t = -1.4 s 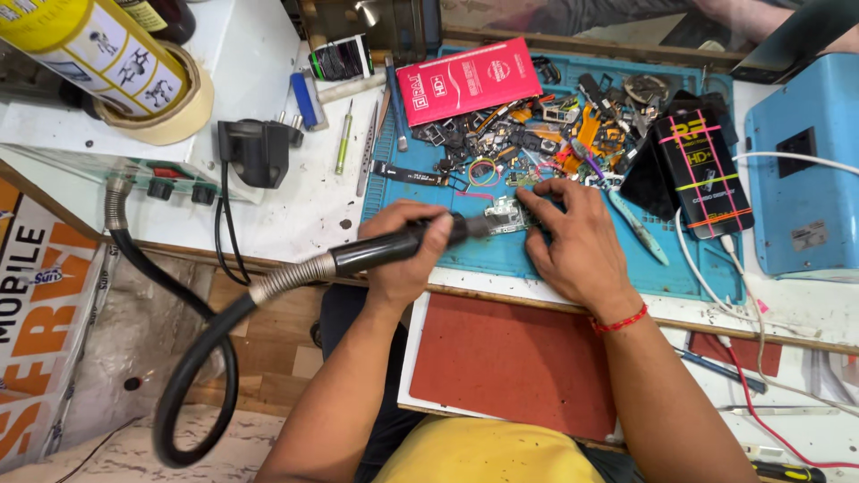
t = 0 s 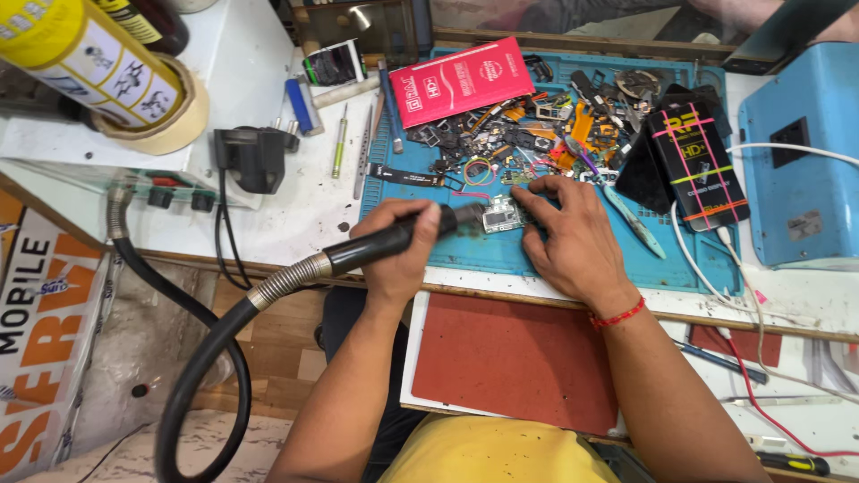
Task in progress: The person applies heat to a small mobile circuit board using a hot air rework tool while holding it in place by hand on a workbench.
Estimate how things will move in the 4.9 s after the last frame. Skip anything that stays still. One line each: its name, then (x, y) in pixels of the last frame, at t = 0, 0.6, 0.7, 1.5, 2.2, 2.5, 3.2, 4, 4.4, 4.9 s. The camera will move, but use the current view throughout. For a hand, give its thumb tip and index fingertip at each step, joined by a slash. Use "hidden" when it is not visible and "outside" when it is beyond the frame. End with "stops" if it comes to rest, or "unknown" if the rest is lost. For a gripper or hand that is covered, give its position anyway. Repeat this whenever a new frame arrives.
left hand: (436, 212)/(429, 208) (445, 228)/(436, 221) (438, 219)/(430, 215) (439, 226)/(433, 215) (440, 225)/(434, 215) (438, 219)/(431, 211) (438, 216)/(428, 207) (443, 226)/(436, 217) (440, 223)/(432, 218) (437, 221)/(431, 214)
right hand: (531, 230)/(515, 191) (531, 233)/(517, 192) (531, 233)/(516, 192) (530, 231)/(516, 192) (528, 232)/(523, 187) (527, 233)/(523, 188) (526, 234)/(526, 188) (527, 233)/(528, 188) (516, 240)/(513, 195) (524, 236)/(519, 194)

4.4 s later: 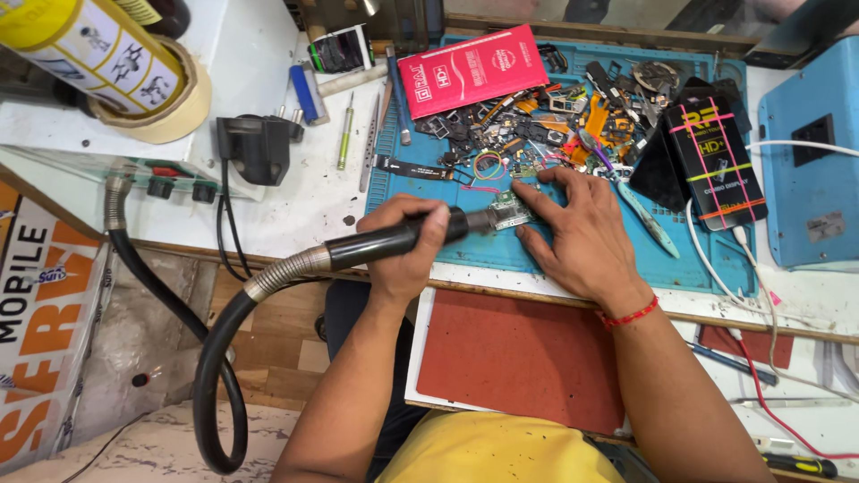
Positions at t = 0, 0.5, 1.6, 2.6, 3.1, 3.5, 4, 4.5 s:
right hand: (523, 233)/(521, 185) (532, 228)/(527, 184) (538, 226)/(531, 182) stops

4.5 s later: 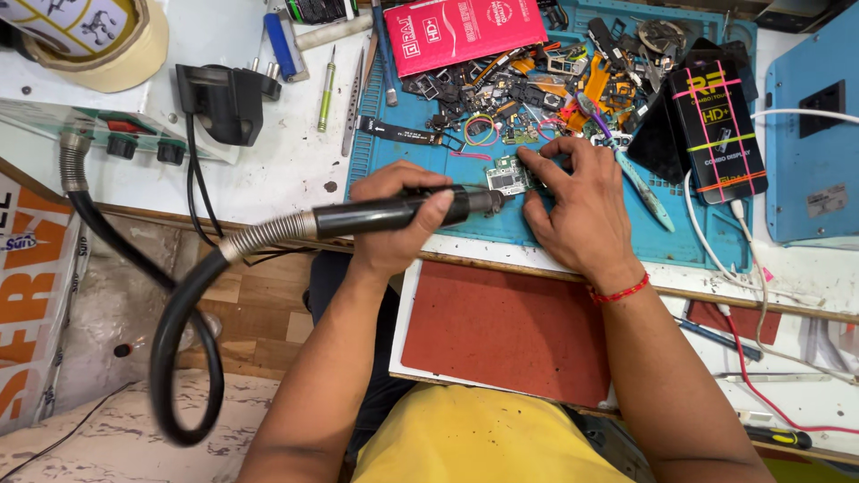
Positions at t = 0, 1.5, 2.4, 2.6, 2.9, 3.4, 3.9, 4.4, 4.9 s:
black hot air rework handpiece with hose: (392, 212) (377, 201) (384, 201) (394, 204) (387, 200) (386, 203) (393, 207) (395, 213) (388, 203)
left hand: (445, 189)/(437, 179) (433, 171)/(423, 163) (441, 177)/(430, 163) (449, 186)/(437, 165) (447, 182)/(434, 167) (446, 185)/(435, 167) (452, 188)/(441, 170) (447, 185)/(435, 171) (446, 181)/(434, 166)

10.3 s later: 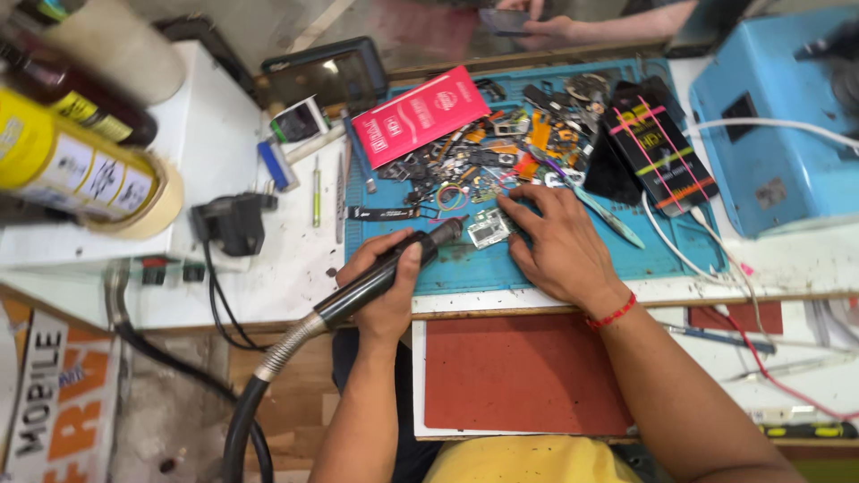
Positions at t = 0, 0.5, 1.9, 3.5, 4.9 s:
black hot air rework handpiece with hose: (378, 278) (380, 279) (401, 279) hidden (390, 274)
left hand: (423, 252)/(411, 238) (427, 255)/(416, 239) (451, 259)/(435, 235) unknown

